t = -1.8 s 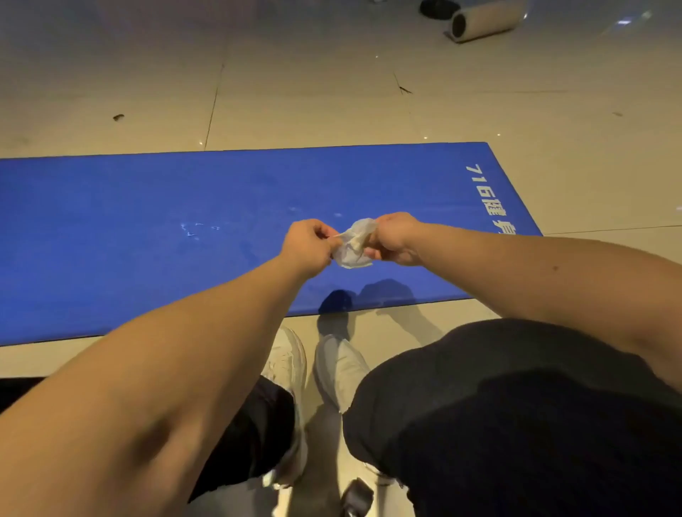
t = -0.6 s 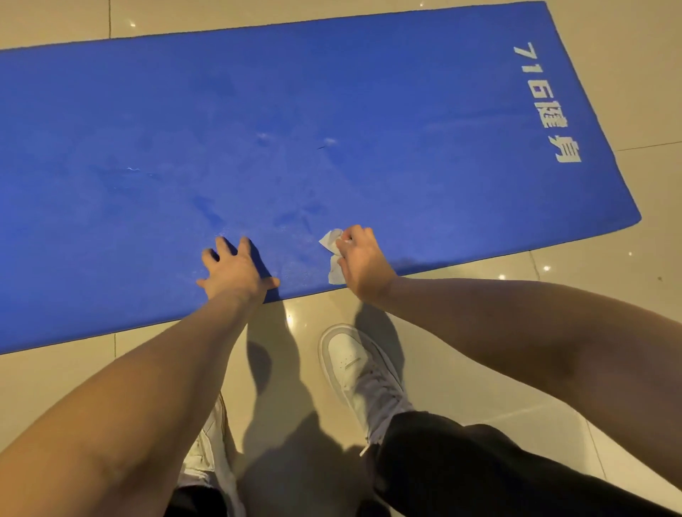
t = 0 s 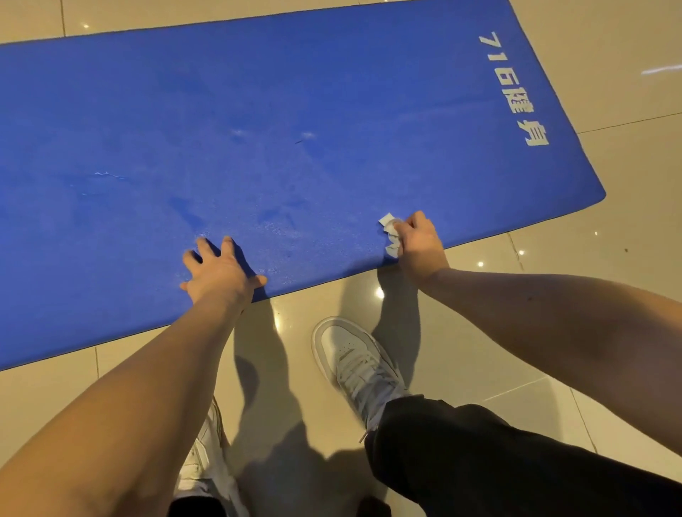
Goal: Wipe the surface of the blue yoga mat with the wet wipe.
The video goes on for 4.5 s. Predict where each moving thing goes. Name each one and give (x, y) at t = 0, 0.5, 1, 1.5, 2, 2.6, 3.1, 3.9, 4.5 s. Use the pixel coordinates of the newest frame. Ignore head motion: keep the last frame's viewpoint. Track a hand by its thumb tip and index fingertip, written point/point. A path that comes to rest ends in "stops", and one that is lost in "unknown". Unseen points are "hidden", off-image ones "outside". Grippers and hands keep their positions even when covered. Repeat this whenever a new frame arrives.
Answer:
white wet wipe: (392, 235) (325, 264) (342, 263) (343, 232) (287, 246) (309, 225) (336, 195) (336, 175) (322, 170)
left hand: (267, 277)/(228, 241) (266, 277)/(228, 238) (267, 277)/(228, 239) (264, 277)/(227, 239) (264, 278)/(227, 240) (264, 279)/(226, 239) (265, 277)/(227, 239) (263, 274)/(227, 243) (251, 259)/(202, 208)
right hand: (394, 234)/(404, 235) (343, 271)/(334, 263) (357, 267)/(358, 271) (356, 228)/(358, 233) (307, 260)/(298, 248) (324, 240)/(317, 230) (345, 209)/(338, 201) (348, 197)/(343, 169) (333, 190)/(328, 162)

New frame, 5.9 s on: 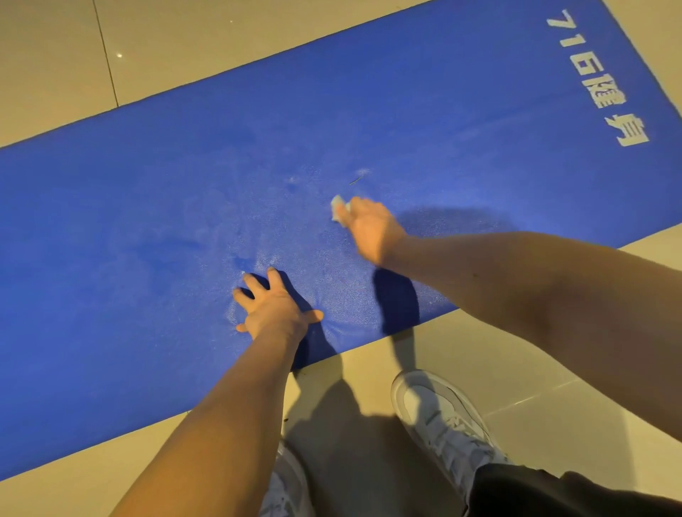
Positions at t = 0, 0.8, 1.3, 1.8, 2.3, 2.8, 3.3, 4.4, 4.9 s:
white wet wipe: (340, 209) (352, 171) (288, 228) (336, 172) (321, 244) (343, 276) (301, 270) (355, 150) (292, 185)
left hand: (323, 315)/(270, 268) (323, 315)/(271, 268) (322, 314)/(269, 268) (322, 314)/(270, 268) (317, 301)/(268, 272) (344, 291)/(332, 284) (291, 273)/(277, 280) (277, 218)/(241, 192) (277, 225)/(231, 182)
right hand: (361, 227)/(339, 203) (366, 183)/(362, 165) (317, 242)/(286, 212) (350, 194)/(343, 166) (334, 231)/(315, 238) (364, 266)/(363, 271) (342, 255)/(319, 259) (378, 152)/(370, 151) (302, 190)/(302, 190)

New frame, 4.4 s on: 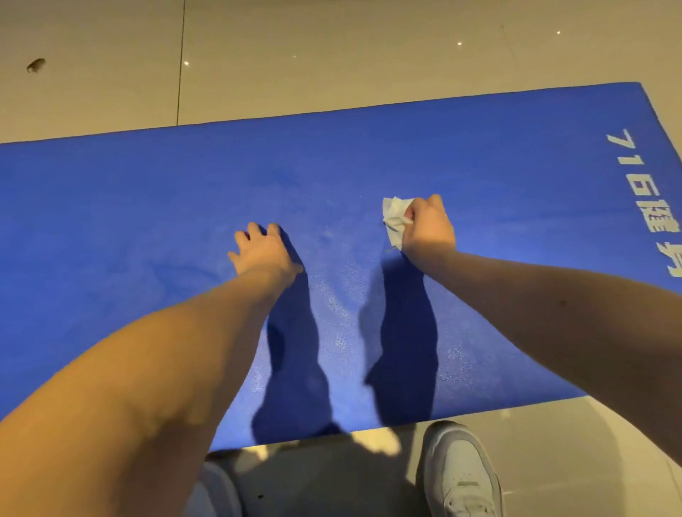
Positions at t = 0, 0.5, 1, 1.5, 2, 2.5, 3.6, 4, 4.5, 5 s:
white wet wipe: (397, 219) (326, 239) (393, 200) (329, 217) (336, 208) (312, 229) (339, 192) (344, 183) (382, 158) (347, 170)
left hand: (302, 268)/(273, 234) (300, 275)/(265, 220) (304, 274)/(269, 222) (303, 274)/(267, 221) (304, 273)/(267, 221) (297, 263)/(263, 226) (298, 264)/(257, 214) (298, 263)/(257, 206) (300, 266)/(262, 212) (300, 267)/(261, 213)
right hand: (420, 226)/(412, 223) (335, 247)/(335, 245) (405, 208)/(395, 202) (338, 230)/(336, 226) (338, 247)/(328, 248) (339, 254)/(331, 248) (331, 236)/(336, 205) (320, 221)/(341, 193) (351, 185)/(371, 163) (333, 199)/(343, 179)

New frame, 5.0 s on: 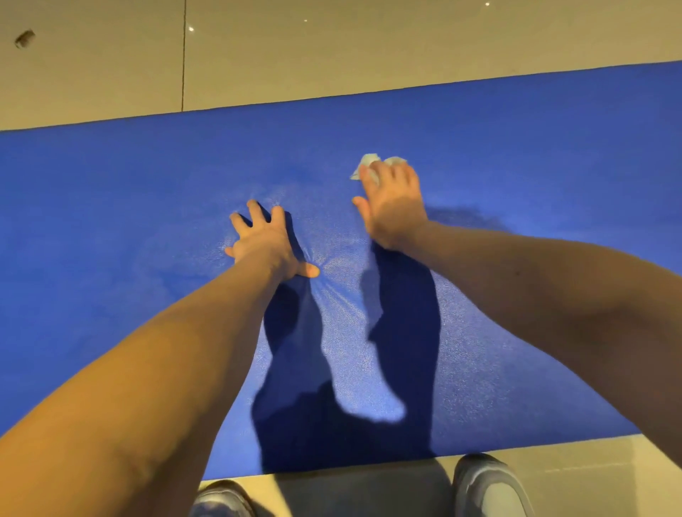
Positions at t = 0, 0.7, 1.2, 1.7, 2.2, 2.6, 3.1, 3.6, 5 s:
white wet wipe: (376, 167) (368, 159) (334, 162) (338, 138) (384, 100) (309, 110) (371, 104) (389, 117) (389, 209)
left hand: (321, 278)/(278, 215) (320, 277)/(277, 215) (320, 278)/(276, 211) (321, 277)/(277, 215) (320, 275)/(276, 215) (322, 275)/(277, 212) (322, 274)/(277, 212) (321, 275)/(275, 214) (284, 344)/(232, 280)
right hand: (360, 202)/(371, 178) (344, 198)/(352, 162) (311, 204)/(319, 168) (305, 174)/(324, 141) (342, 120)/(370, 97) (292, 144)/(297, 118) (328, 129)/(358, 107) (358, 147)/(377, 117) (353, 245)/(376, 208)

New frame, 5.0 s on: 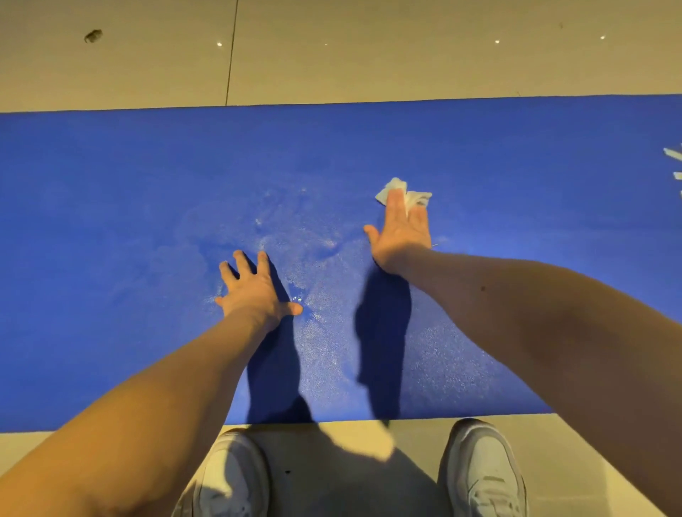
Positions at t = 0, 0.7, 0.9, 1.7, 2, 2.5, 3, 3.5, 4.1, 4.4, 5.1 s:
white wet wipe: (403, 197) (376, 240) (371, 244) (349, 284) (338, 307) (368, 309) (396, 310) (340, 367) (364, 403) (434, 387) (309, 395)
left hand: (302, 310)/(260, 250) (302, 312)/(261, 252) (302, 313)/(264, 258) (290, 317)/(257, 269) (286, 367)/(244, 303) (290, 368)/(245, 305) (291, 368)/(246, 303) (284, 376)/(249, 339) (286, 410)/(264, 378) (278, 415)/(261, 385) (256, 408)/(220, 358)
right hand: (369, 227)/(391, 197) (351, 277)/(366, 250) (341, 280)/(363, 256) (316, 333)/(339, 288) (316, 354)/(327, 308) (330, 349)/(358, 307) (362, 350)/(380, 309) (312, 415)/(327, 370) (321, 440)/(355, 395) (391, 420)/(423, 382) (299, 462)/(300, 408)

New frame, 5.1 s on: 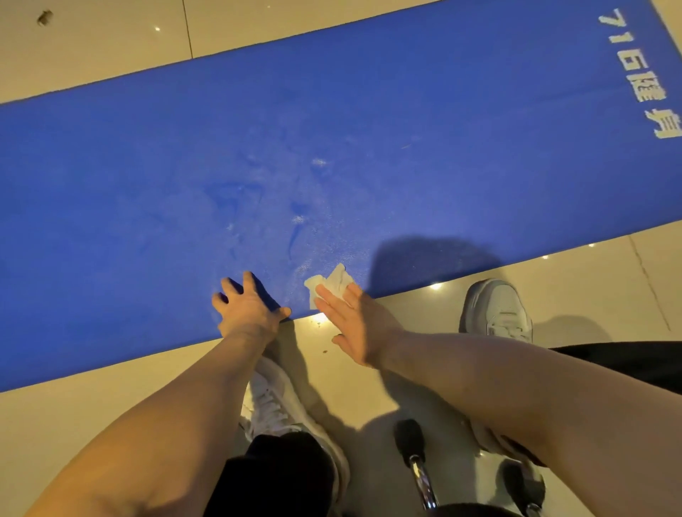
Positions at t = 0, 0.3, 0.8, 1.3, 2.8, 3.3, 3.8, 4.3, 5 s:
white wet wipe: (329, 286) (387, 246) (374, 291) (498, 253) (316, 281) (293, 289) (374, 235) (304, 288) (306, 315)
left hand: (288, 309)/(248, 277) (289, 308)/(249, 275) (296, 310)/(276, 285) (314, 311)/(291, 283) (277, 312)/(266, 294) (277, 306)/(266, 291) (282, 308)/(267, 292) (278, 293)/(271, 282) (278, 317)/(279, 313)
right hand: (334, 336)/(325, 298) (367, 288)/(379, 249) (400, 309)/(383, 309) (503, 268)/(500, 265) (325, 295)/(325, 299) (317, 294)/(309, 301) (388, 244)/(384, 243) (321, 288)/(317, 300) (326, 327)/(323, 298)

